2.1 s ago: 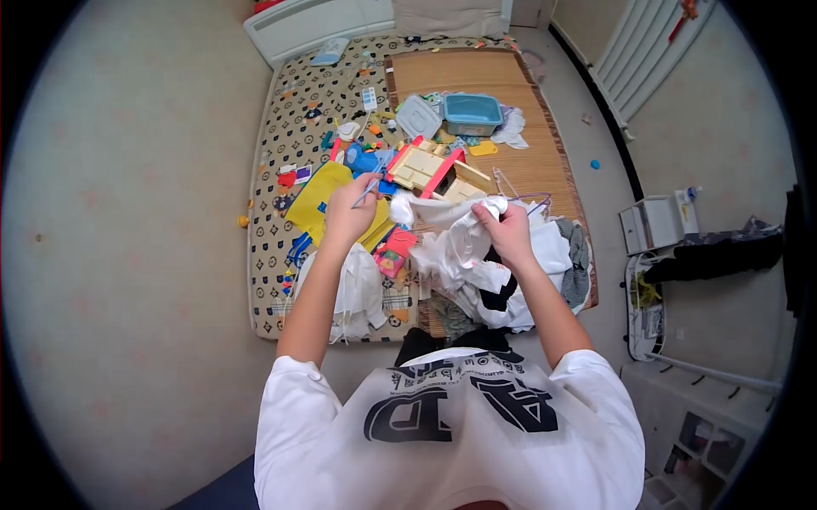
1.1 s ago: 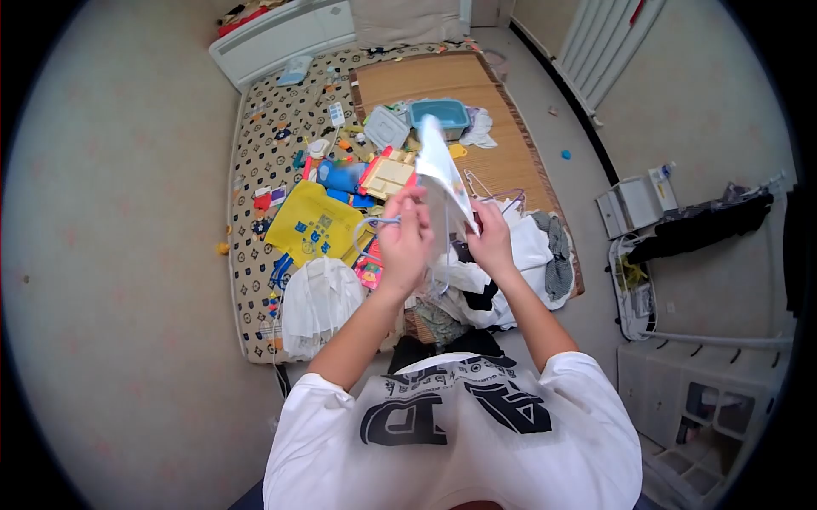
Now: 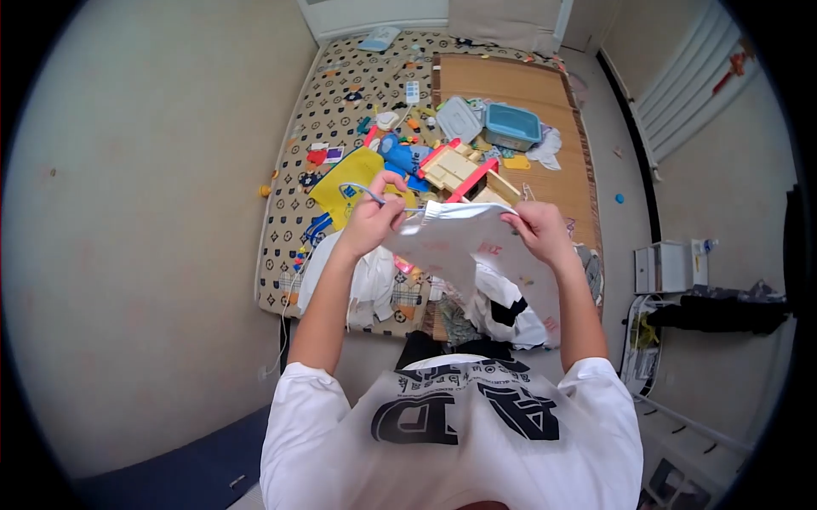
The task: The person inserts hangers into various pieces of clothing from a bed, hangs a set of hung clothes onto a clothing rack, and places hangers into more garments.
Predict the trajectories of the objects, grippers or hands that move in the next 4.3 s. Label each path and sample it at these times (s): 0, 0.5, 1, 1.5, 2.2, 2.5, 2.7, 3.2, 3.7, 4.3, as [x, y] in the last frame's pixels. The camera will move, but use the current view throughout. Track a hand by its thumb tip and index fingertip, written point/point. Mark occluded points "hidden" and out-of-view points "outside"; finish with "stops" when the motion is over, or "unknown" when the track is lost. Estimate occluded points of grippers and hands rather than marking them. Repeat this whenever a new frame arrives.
light blue hanger: [386, 204] [370, 230] [282, 286] [326, 247] [357, 222] [357, 222] [357, 222] hidden hidden hidden
white baby garment with pink print: [470, 249] [402, 259] [326, 298] [339, 271] [349, 268] stops
purple hanger: [530, 239] [530, 239] [530, 239] [530, 239] [530, 239] [530, 239] [526, 240] [545, 237] [493, 220] [451, 222]
white shirt with blue lettering: [530, 325] [530, 325] [530, 325] [530, 325] [530, 325] [530, 325] [530, 325] [530, 325] [530, 325] [558, 241]
left hand: [402, 202]/[402, 191] [378, 232]/[377, 225] [294, 291]/[293, 284] [324, 234]/[321, 229] [352, 227]/[353, 224] [405, 260]/[409, 259] [439, 264]/[444, 263] [495, 258]/[497, 254] [491, 211]/[500, 212] [467, 232]/[465, 246]
right hand: [506, 215]/[518, 225] [432, 259]/[427, 239] [340, 314]/[338, 309] [349, 254]/[349, 252] [407, 255]/[408, 247] [493, 253]/[500, 256] [499, 243]/[495, 251] [527, 264]/[523, 267] [554, 284]/[577, 272] [550, 234]/[552, 230]

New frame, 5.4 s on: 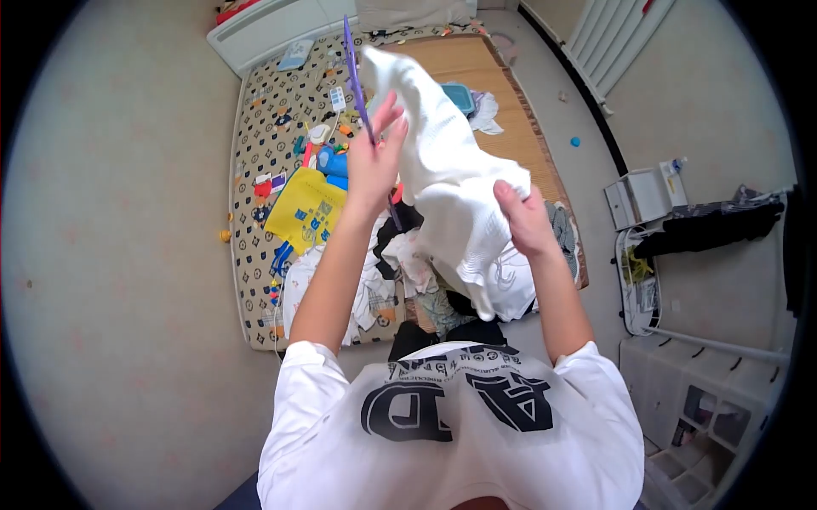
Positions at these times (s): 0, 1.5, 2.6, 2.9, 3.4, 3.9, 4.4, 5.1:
purple hanger: [366, 121] [233, 103] [373, 141] [380, 110] [406, 94] [407, 142] [440, 223] [442, 172]
white shirt with blue lettering: [453, 178] [350, 196] [469, 212] [466, 179] [449, 213] [462, 241] [481, 244] [479, 241]
left hand: [406, 122]/[399, 106] [268, 86]/[282, 95] [442, 211]/[424, 169] [420, 177]/[416, 160] [411, 159]/[418, 159] [382, 168]/[387, 173] [421, 228]/[418, 243] [446, 259]/[444, 233]
right hand: [497, 183]/[486, 182] [395, 262]/[409, 189] [494, 147]/[485, 93] [513, 151]/[517, 124] [533, 170]/[541, 152] [518, 190]/[523, 195] [506, 193]/[519, 194] [525, 198]/[528, 188]

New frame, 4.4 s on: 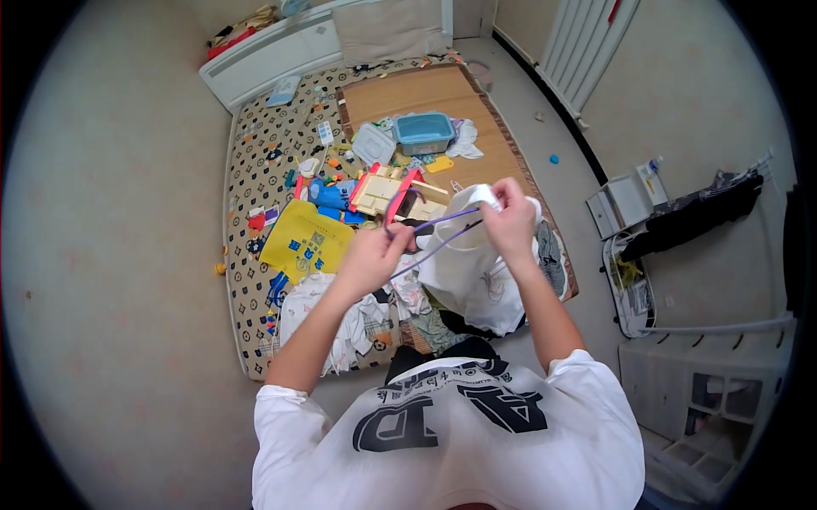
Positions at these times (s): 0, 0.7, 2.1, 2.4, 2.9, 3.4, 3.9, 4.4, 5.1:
purple hanger: [428, 233] [419, 189] [474, 168] [473, 186] [451, 218] [390, 218] [254, 261] [126, 429] [187, 370]
white shirt with blue lettering: [466, 249] [461, 244] [434, 258] [423, 263] [404, 262] [386, 264] [337, 276] [204, 349] [210, 334]
left hand: [410, 232]/[409, 247] [435, 263]/[431, 238] [347, 246]/[350, 238] [357, 235]/[360, 230] [387, 242]/[384, 235] [369, 219]/[361, 223] [235, 260]/[249, 280] [124, 450]/[139, 442] [184, 377]/[192, 379]
right hand: [483, 198]/[495, 198] [499, 196]/[500, 188] [547, 204]/[545, 201] [524, 200]/[517, 204] [471, 226]/[472, 222] [448, 235]/[447, 199] [457, 198]/[469, 208] [347, 265]/[341, 255] [310, 279]/[310, 273]

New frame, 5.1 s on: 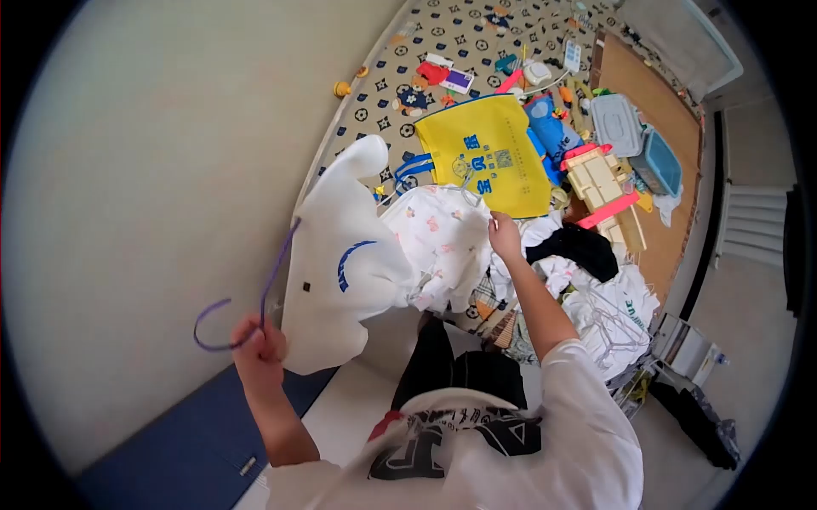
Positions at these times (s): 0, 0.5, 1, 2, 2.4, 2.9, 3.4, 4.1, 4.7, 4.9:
light blue hanger: hidden [456, 187] [465, 188] [586, 491] outside hidden hidden hidden hidden hidden
white baby garment with pink print: [440, 242] [443, 241] [444, 240] [552, 381] [581, 484] outside outside [652, 490] [703, 454] [706, 450]
plain white garment on a hanger: hidden [456, 254] [464, 261] [547, 497] outside outside outside outside hidden hidden
purple hanger: [262, 312] [284, 248] [305, 250] outside outside outside outside hidden hidden hidden
white shirt with blue lettering: [342, 261] [370, 232] [373, 233] [544, 262] [598, 411] [613, 473] [608, 484] [661, 470] [707, 441] [710, 438]
left hand: [253, 333]/[266, 332] [277, 265]/[283, 264] [299, 267]/[304, 263] outside outside outside outside unknown
right hand: [491, 220]/[493, 211] [464, 200]/[466, 195] [464, 208]/[467, 199] [564, 475]/[566, 468] outside outside outside unknown

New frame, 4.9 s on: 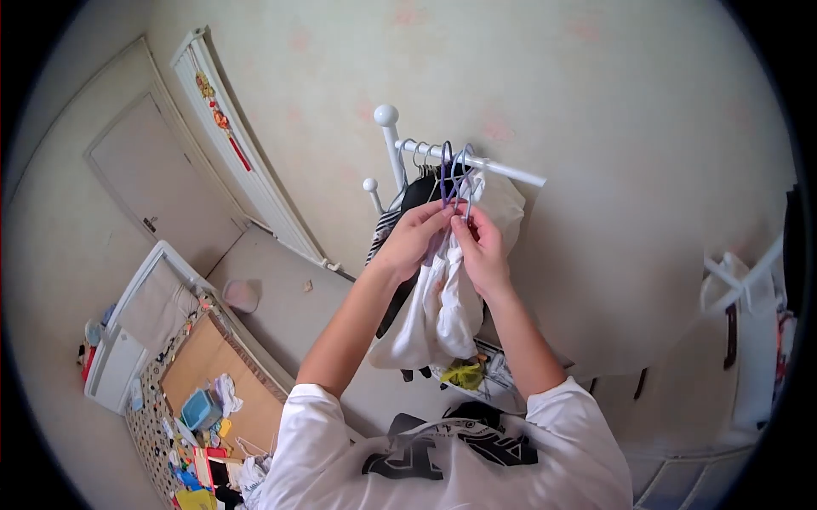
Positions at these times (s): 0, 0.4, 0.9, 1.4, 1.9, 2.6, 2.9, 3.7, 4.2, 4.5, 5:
white baby garment with pink print: [453, 300] [447, 289] [452, 294] [474, 299] stops
plain white garment on a hanger: [500, 210] [504, 195] [504, 221] [478, 243] hidden hidden hidden hidden hidden hidden hidden
purple hanger: [447, 189] [442, 174] [439, 190] [434, 215] hidden hidden hidden hidden hidden hidden hidden
white shirt with blue lettering: [415, 316] [415, 309] [411, 313] [434, 314] stops
bunch of thin pale hangers: [273, 496] [273, 496] [273, 496] [273, 496] [273, 496] [273, 496] [273, 496] [242, 497] outside outside outside
white hanger: hidden hidden hidden hidden hidden hidden hidden hidden hidden outside [200, 497]
left hand: [451, 210]/[466, 208] [448, 196]/[461, 196] [440, 217]/[440, 199] [371, 305]/[374, 291] [298, 472]/[301, 465] outside outside outside outside outside outside
right hand: [454, 221]/[449, 210] [452, 206]/[448, 196] [461, 224]/[464, 205] [438, 301]/[449, 286] [338, 451]/[331, 453] outside outside/[259, 509] [244, 501]/[242, 496] outside outside outside

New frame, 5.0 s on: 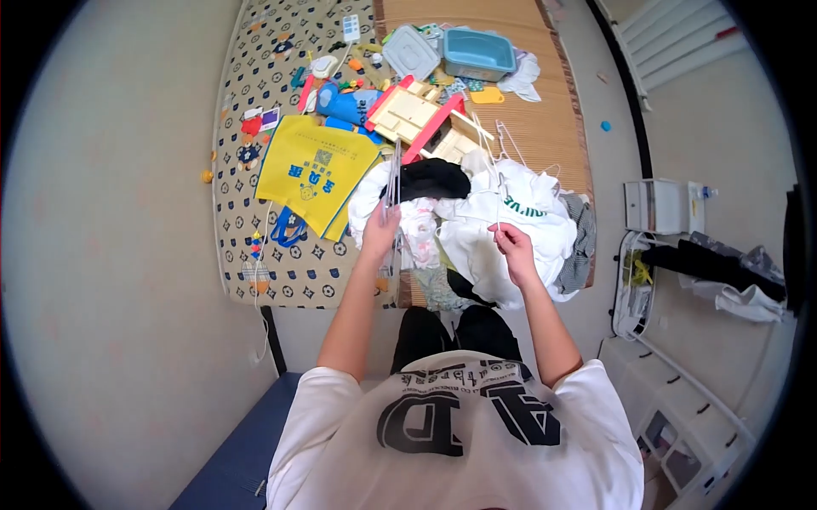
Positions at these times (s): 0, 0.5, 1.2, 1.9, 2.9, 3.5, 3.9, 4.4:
bunch of thin pale hangers: [393, 204] [434, 221] stops
white hanger: [492, 185] [475, 213] [497, 211] [676, 203] [646, 277] [640, 279] [623, 258] [625, 294]
white T-shirt with green lettering: [508, 229] [508, 229] [522, 232] [583, 250] [567, 238] [584, 241] [580, 243] [570, 195]
left hand: [399, 210]/[394, 202] [496, 222]/[495, 218] [493, 229]/[500, 225] [578, 197]/[578, 181] [600, 313]/[585, 317] [622, 313]/[615, 297] [612, 291]/[606, 281] [630, 251]/[628, 262]
right hand: [495, 236]/[489, 232] [521, 245]/[522, 239] [573, 217]/[568, 217] [743, 270]/[745, 260] [678, 185]/[678, 184] [679, 209]/[686, 199] [655, 225]/[664, 207] [617, 247]/[632, 224]

